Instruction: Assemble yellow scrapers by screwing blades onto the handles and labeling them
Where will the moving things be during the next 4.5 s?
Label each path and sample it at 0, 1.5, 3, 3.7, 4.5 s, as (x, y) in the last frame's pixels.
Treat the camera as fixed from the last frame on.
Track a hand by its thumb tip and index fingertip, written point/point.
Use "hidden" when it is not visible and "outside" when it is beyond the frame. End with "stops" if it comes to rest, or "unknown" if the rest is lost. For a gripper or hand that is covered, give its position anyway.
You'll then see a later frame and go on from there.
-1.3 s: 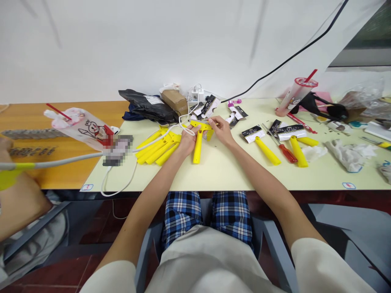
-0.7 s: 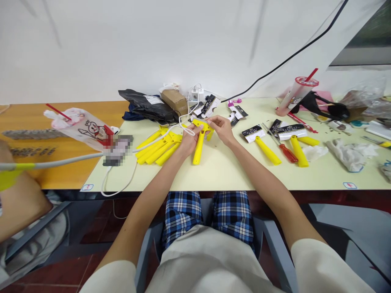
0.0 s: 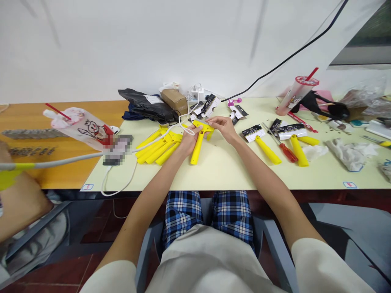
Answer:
yellow scraper handle: (199, 141) (201, 143) (202, 142) (223, 131) (219, 137)
red-handled screwdriver: (282, 146) (286, 149) (221, 120) (247, 108) (239, 114)
left hand: (207, 125)/(205, 121) (205, 132)/(203, 128) (205, 125)/(206, 119) (190, 124)/(189, 124) (197, 134)/(196, 131)
right hand: (208, 124)/(209, 124) (281, 147)/(283, 147) (212, 127)/(213, 129) (232, 114)/(235, 120) (224, 120)/(227, 125)

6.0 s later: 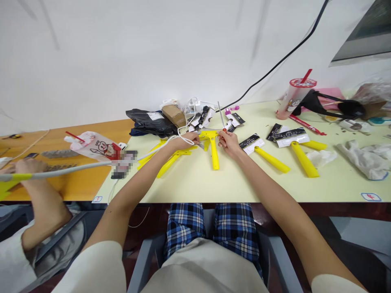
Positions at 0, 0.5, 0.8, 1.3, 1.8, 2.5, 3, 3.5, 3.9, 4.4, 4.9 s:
left hand: (198, 143)/(198, 144) (196, 143)/(197, 144) (195, 143)/(196, 143) (197, 136)/(195, 137) (215, 134)/(213, 134) (204, 137)/(201, 132) (192, 144)/(193, 142) (203, 133)/(200, 133) (206, 138)/(203, 134) stops

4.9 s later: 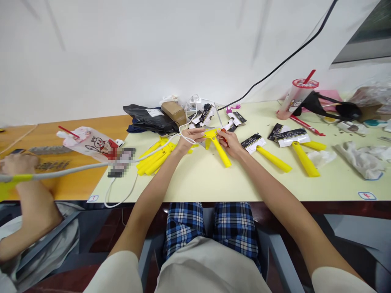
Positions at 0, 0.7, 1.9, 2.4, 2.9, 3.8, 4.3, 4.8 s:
yellow scraper handle: (218, 147) (216, 144) (217, 146) (204, 136) (190, 139) (189, 140) (199, 145) (202, 147)
red-handled screwdriver: (222, 127) (220, 128) (228, 130) (220, 127) (213, 140) (235, 121) (267, 102) (320, 109)
left hand: (206, 134)/(205, 131) (203, 131)/(202, 127) (220, 142)/(219, 126) (213, 134)/(208, 122) (195, 129)/(192, 122) (193, 130)/(190, 122) (203, 140)/(200, 131) (206, 142)/(204, 134)
right hand: (216, 130)/(219, 136) (211, 135)/(219, 136) (216, 136)/(226, 136) (209, 137)/(219, 138) (211, 158)/(213, 150) (228, 131)/(234, 130) (251, 117)/(261, 113) (309, 123)/(316, 121)

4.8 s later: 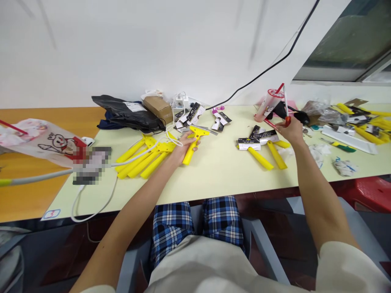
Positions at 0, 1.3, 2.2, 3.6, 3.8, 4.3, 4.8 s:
yellow scraper handle: (192, 146) (179, 138) (185, 141) (192, 148) stops
red-handled screwdriver: (287, 116) (198, 123) (209, 124) (207, 128) stops
left hand: (198, 141)/(194, 133) (182, 130)/(177, 121) (190, 136)/(186, 125) (200, 144)/(196, 135) stops
right hand: (279, 126)/(284, 124) (198, 133)/(200, 128) (209, 131)/(211, 131) (203, 135)/(206, 136) stops

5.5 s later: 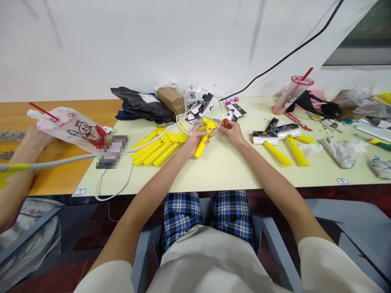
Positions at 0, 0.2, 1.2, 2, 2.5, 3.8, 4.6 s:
red-handled screwdriver: (224, 118) (224, 118) (221, 119) (222, 119) (237, 106) (226, 84) (223, 87)
right hand: (216, 126)/(219, 127) (216, 126)/(218, 127) (215, 125)/(217, 127) (216, 124)/(218, 127) (233, 105)/(232, 117) (221, 85)/(218, 54) (217, 90)/(218, 58)

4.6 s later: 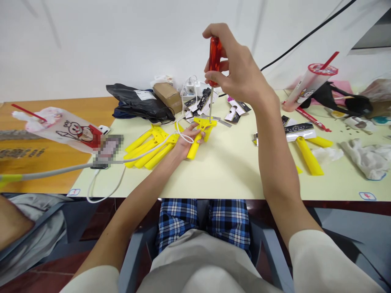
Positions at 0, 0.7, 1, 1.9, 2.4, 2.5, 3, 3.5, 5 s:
right hand: (206, 85)/(203, 42) (208, 85)/(202, 42) (210, 84)/(200, 43) (223, 78)/(210, 37) (219, 75)/(210, 48) (219, 74)/(209, 47) (214, 78)/(203, 57) (202, 88)/(204, 44) (215, 77)/(201, 40)

